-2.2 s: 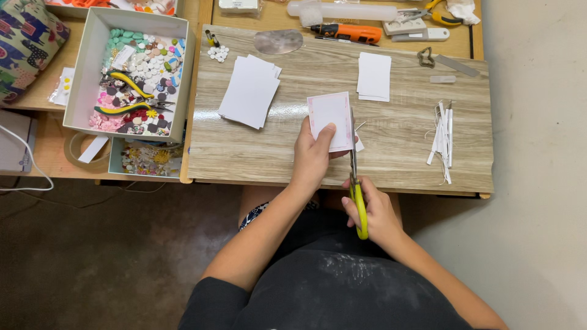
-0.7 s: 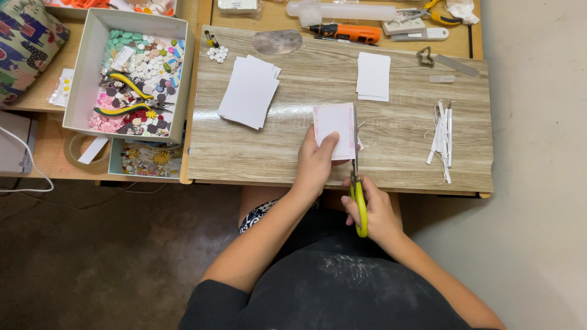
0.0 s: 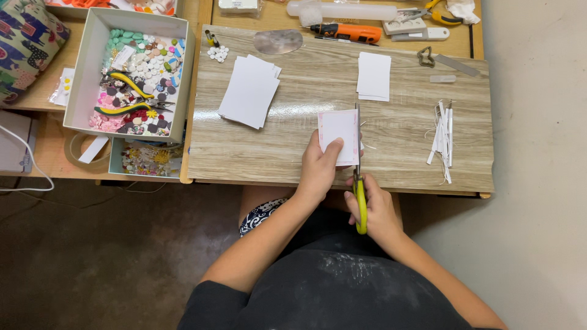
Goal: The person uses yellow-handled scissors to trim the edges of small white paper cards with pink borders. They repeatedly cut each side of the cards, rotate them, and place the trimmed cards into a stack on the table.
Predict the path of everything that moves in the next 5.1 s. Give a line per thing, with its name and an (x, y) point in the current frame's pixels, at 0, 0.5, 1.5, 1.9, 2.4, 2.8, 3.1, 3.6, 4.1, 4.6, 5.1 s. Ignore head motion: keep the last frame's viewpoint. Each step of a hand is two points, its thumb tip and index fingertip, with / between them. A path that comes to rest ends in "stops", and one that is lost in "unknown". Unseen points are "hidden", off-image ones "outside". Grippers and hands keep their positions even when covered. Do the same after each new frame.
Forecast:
yellow-handled scissors: (358, 174) (358, 174) (363, 171) (363, 172) (370, 133) (379, 122) (378, 123) (376, 124) (377, 123) (384, 120) (363, 173)
pink-bordered printed card: (338, 138) (338, 138) (337, 140) (334, 140) (333, 136) (332, 139) (331, 142) (330, 146) (331, 146) (336, 144) (322, 123)
left hand: (352, 139)/(349, 136) (346, 140)/(346, 132) (345, 144)/(341, 131) (326, 143)/(326, 132) (337, 141)/(333, 129) (334, 143)/(327, 137) (325, 135)/(317, 129) (330, 148)/(323, 141) (332, 146)/(324, 143) (342, 152)/(334, 138) (330, 125)/(325, 116)
right hand: (347, 194)/(348, 185) (348, 193)/(348, 186) (350, 194)/(351, 181) (349, 192)/(350, 178) (343, 159)/(355, 135) (349, 150)/(362, 124) (350, 152)/(362, 125) (349, 155)/(359, 128) (351, 154)/(361, 128) (357, 150)/(368, 122) (352, 205)/(349, 172)

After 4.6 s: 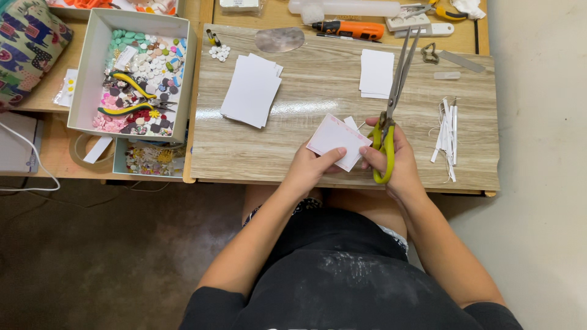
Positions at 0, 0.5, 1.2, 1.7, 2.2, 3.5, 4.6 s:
yellow-handled scissors: (388, 117) (367, 172) (363, 174) stops
pink-bordered printed card: (339, 142) (325, 121) (334, 127) (335, 128) (334, 130) stops
left hand: (346, 151)/(337, 137) (333, 123)/(328, 114) (345, 128)/(338, 120) (346, 129)/(340, 119) (347, 128)/(340, 121) (341, 129)/(335, 126) (341, 132)/(334, 126)
right hand: (361, 149)/(372, 120) (355, 204)/(353, 170) (349, 201)/(351, 176) (348, 206)/(351, 177) (349, 205)/(351, 179) (350, 199)/(350, 186) (349, 198)/(350, 189)

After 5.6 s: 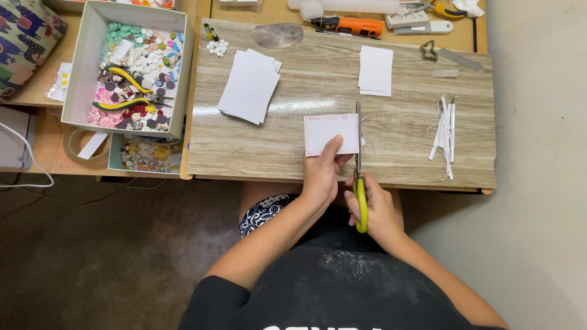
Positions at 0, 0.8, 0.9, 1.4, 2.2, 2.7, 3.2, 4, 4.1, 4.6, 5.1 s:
yellow-handled scissors: (359, 171) (376, 154) (380, 149) (369, 142) (388, 135) stops
pink-bordered printed card: (331, 135) (333, 132) (335, 133) (327, 133) (333, 131) (347, 133) (360, 133) (378, 133) (378, 134) (378, 120) (378, 119)
plain white card: hidden hidden hidden hidden hidden hidden (361, 127) (371, 79) (376, 73) (378, 62) (379, 64)
left hand: (342, 134)/(333, 128) (338, 139)/(334, 126) (341, 142)/(335, 127) (331, 141)/(326, 129) (331, 140)/(324, 133) (344, 143)/(335, 136) (358, 146)/(346, 119) (356, 82)/(351, 83) (361, 73)/(357, 74) (367, 61)/(362, 66) (367, 67)/(360, 70)
right hand: (347, 192)/(348, 184) (362, 179)/(363, 165) (365, 172)/(367, 159) (373, 169)/(380, 143) (398, 162)/(399, 144) (353, 159)/(359, 135) (368, 129)/(365, 127) (380, 130)/(380, 128) (380, 131)/(379, 129) (381, 117)/(378, 116) (382, 116)/(379, 114)

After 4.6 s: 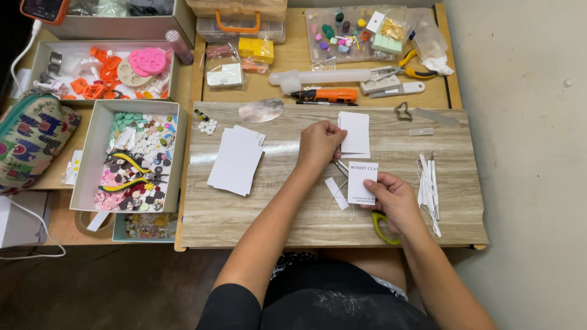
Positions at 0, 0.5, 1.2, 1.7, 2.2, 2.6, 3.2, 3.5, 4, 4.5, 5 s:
pink-bordered printed card: (362, 183) (363, 183) (358, 179) (336, 193) (282, 205) (279, 206) (280, 204) (282, 199) (291, 198) (301, 197) (312, 196)
plain white card: (235, 162) (235, 162) (235, 162) (235, 162) (235, 162) (235, 162) (238, 162) (252, 171) (277, 183) (300, 180) (318, 180)
left hand: (344, 133)/(342, 136) (345, 137)/(340, 139) (347, 137)/(341, 140) (319, 155)/(315, 153) (231, 191)/(221, 185) (242, 198)/(215, 181) (242, 197)/(217, 181) (251, 203)/(231, 191) (276, 216)/(262, 199) (294, 218)/(278, 202) (304, 207)/(301, 203)
right hand: (365, 181)/(363, 178) (365, 180)/(363, 177) (361, 177)/(359, 173) (341, 189)/(337, 185) (287, 204)/(286, 189) (284, 206)/(284, 186) (287, 205)/(287, 182) (289, 201)/(292, 176) (303, 190)/(305, 172) (316, 186)/(308, 189) (324, 200)/(323, 188)

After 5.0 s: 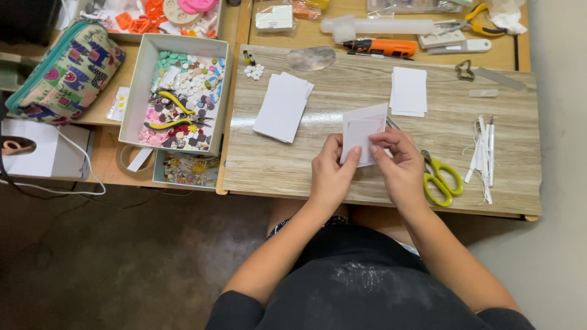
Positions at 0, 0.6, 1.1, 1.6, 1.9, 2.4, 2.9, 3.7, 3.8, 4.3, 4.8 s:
yellow-handled scissors: (417, 156) (417, 156) (417, 156) (417, 156) (417, 156) (417, 156) (417, 156) (412, 155) (410, 156) (414, 158) (408, 175)
pink-bordered printed card: (363, 141) (372, 148) (372, 148) (371, 149) (372, 157) (375, 137) (370, 142) (374, 133) (376, 133) (390, 135) (371, 128)
plain white card: (365, 131) (372, 141) (371, 141) (371, 142) (373, 154) (377, 135) (372, 141) (372, 132) (372, 133) (382, 134) (368, 126)
left hand: (356, 150)/(351, 147) (373, 155)/(361, 146) (372, 153)/(366, 148) (372, 156)/(366, 148) (365, 166)/(364, 152) (371, 144)/(361, 132) (379, 141)/(366, 132) (379, 131)/(369, 131) (381, 131)/(371, 132) (395, 132)/(385, 133) (376, 124)/(367, 126)
right hand: (375, 147)/(376, 135) (383, 152)/(401, 129) (385, 151)/(397, 132) (384, 151)/(395, 133) (385, 151)/(391, 143) (388, 146)/(390, 145) (384, 150)/(389, 149) (423, 164)/(430, 143) (428, 172)/(434, 149) (431, 186)/(441, 164) (403, 208)/(410, 186)

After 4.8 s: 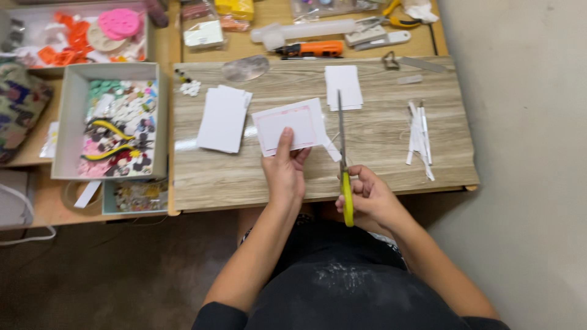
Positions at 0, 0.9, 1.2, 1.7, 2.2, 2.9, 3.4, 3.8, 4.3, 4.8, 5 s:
yellow-handled scissors: (344, 165) (320, 180) (320, 179) (319, 179) (324, 181) (325, 184) stops
pink-bordered printed card: (286, 129) (284, 137) (284, 140) (286, 138) (292, 140) (295, 141) stops
plain white card: (290, 127) (288, 137) (288, 138) (289, 137) (295, 138) (297, 141) stops
left hand: (288, 125)/(283, 128) (285, 135)/(281, 135) (285, 138)/(280, 136) (287, 136)/(282, 135) (293, 137)/(287, 136) (295, 140)/(290, 138) stops
right hand: (341, 198)/(344, 175) (323, 224)/(313, 182) (321, 222)/(312, 181) (321, 219)/(314, 182) (322, 214)/(318, 184) (324, 213)/(321, 186) stops

